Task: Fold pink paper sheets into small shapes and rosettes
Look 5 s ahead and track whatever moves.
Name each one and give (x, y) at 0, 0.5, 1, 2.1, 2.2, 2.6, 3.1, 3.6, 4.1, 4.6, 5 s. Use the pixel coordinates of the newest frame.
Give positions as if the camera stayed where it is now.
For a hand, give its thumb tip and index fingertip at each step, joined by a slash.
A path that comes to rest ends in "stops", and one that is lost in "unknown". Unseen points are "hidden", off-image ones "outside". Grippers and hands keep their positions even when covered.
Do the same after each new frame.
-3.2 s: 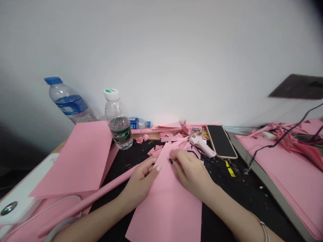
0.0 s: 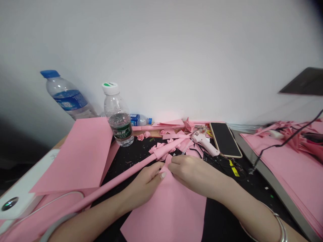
folded pink paper sheet: (170, 200) (169, 200) (170, 200) (169, 201) (170, 200) (173, 190) (187, 171) (189, 165) (189, 169) (186, 170) (178, 161)
left hand: (167, 172)/(168, 177) (166, 171)/(170, 175) (167, 172)/(171, 175) (168, 172)/(173, 173) (168, 172)/(173, 171) (165, 166)/(170, 164) (164, 171)/(163, 147) (156, 167)/(159, 146) (153, 165)/(160, 151) (157, 166)/(161, 152) (150, 157)/(155, 167)
right hand: (178, 168)/(176, 175) (181, 165)/(179, 170) (182, 169)/(174, 171) (174, 168)/(175, 171) (178, 163)/(178, 166) (195, 160)/(200, 164) (208, 140)/(211, 145) (209, 141)/(214, 146) (207, 143)/(214, 148) (207, 145)/(209, 149) (212, 141)/(201, 140)

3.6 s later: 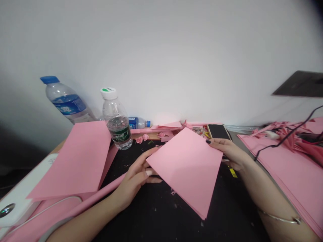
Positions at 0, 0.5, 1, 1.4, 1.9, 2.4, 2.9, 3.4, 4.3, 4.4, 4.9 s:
folded pink paper sheet: (187, 167) (187, 171) (185, 172) (176, 163) (174, 165) (174, 169) (178, 169) (173, 164) (187, 166) (187, 176) (182, 191)
left hand: (154, 169)/(157, 149) (151, 167)/(158, 153) (155, 168)/(159, 154) (148, 159)/(153, 169) (148, 156)/(141, 137) (151, 165)/(149, 151) (155, 171)/(150, 149) (147, 162)/(147, 156) (140, 157)/(146, 143) (141, 155)/(150, 144) (158, 170)/(157, 159)
right hand: (206, 143)/(211, 147) (204, 144)/(211, 149) (204, 147)/(206, 150) (208, 143)/(199, 142) (201, 148)/(198, 142) (199, 155)/(195, 143) (200, 157)/(197, 140) (197, 155)/(195, 143) (212, 137)/(213, 137) (203, 145)/(202, 143) (199, 168)/(198, 159)

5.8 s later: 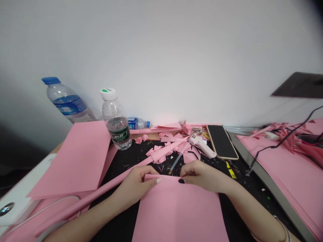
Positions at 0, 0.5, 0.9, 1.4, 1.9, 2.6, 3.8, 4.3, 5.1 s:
folded pink paper sheet: (179, 208) (174, 210) (171, 212) (167, 200) (170, 207) (168, 198) (174, 196) (187, 182) (199, 175)
left hand: (159, 179)/(160, 181) (157, 178)/(163, 180) (159, 180)/(165, 181) (149, 170)/(154, 172) (154, 176)/(161, 176) (150, 170)/(155, 170) (155, 169)/(160, 170) (154, 168)/(157, 170) (151, 165)/(156, 164)
right hand: (183, 179)/(187, 185) (177, 175)/(176, 182) (172, 177)/(175, 186) (197, 156)/(198, 164) (177, 171)/(171, 175) (205, 149)/(201, 151) (189, 157)/(183, 158) (206, 146)/(201, 147) (213, 139)/(210, 139)

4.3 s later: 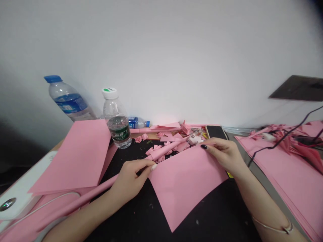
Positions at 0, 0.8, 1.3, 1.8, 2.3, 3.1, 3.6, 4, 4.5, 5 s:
folded pink paper sheet: (185, 180) (197, 174) (194, 186) (191, 189) (180, 179) (171, 171) (169, 169) (169, 166) (179, 145) (179, 197)
left hand: (153, 166)/(157, 168) (150, 163)/(155, 162) (156, 175)/(157, 148) (157, 174)/(161, 158) (149, 163)/(154, 162) (152, 165)/(148, 147) (150, 165)/(147, 155) (148, 162)/(146, 159) (135, 154)/(136, 144) (158, 174)/(160, 163)
right hand: (204, 146)/(200, 147) (211, 139)/(208, 139) (200, 145)/(199, 146) (199, 146)/(198, 147) (206, 140)/(193, 141) (194, 162)/(188, 140) (190, 161)/(187, 140) (193, 155)/(189, 147) (221, 135)/(222, 138) (190, 156)/(190, 158)

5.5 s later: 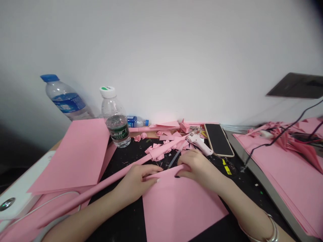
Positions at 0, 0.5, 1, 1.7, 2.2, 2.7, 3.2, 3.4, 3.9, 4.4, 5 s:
folded pink paper sheet: (180, 202) (170, 203) (172, 199) (173, 193) (179, 188) (198, 174) (198, 174) (195, 179) (195, 181) (192, 182) (176, 161)
left hand: (157, 178)/(167, 173) (158, 174)/(160, 179) (155, 173)/(160, 179) (156, 168)/(161, 170) (158, 167)/(158, 175) (156, 163)/(160, 167) (154, 163)/(156, 150) (155, 167)/(156, 149) (154, 169)/(158, 151) (156, 169)/(159, 154) (147, 155)/(151, 151)
right hand: (178, 172)/(180, 170) (175, 167)/(173, 174) unknown

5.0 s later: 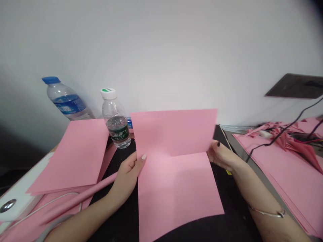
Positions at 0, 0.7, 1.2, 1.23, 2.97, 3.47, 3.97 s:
folded pink paper sheet: (176, 161) (173, 168) (174, 161) (175, 161) (171, 207) (174, 200) (175, 196)
left hand: (147, 156)/(151, 151) (154, 165)/(148, 148) (148, 159)/(146, 149) (146, 158)/(144, 147) (156, 176)/(162, 176) (155, 175)/(163, 179) (158, 172)/(164, 173)
right hand: (206, 142)/(192, 141) (194, 154)/(189, 140) (205, 143)/(204, 142) (208, 141)/(208, 140) unknown

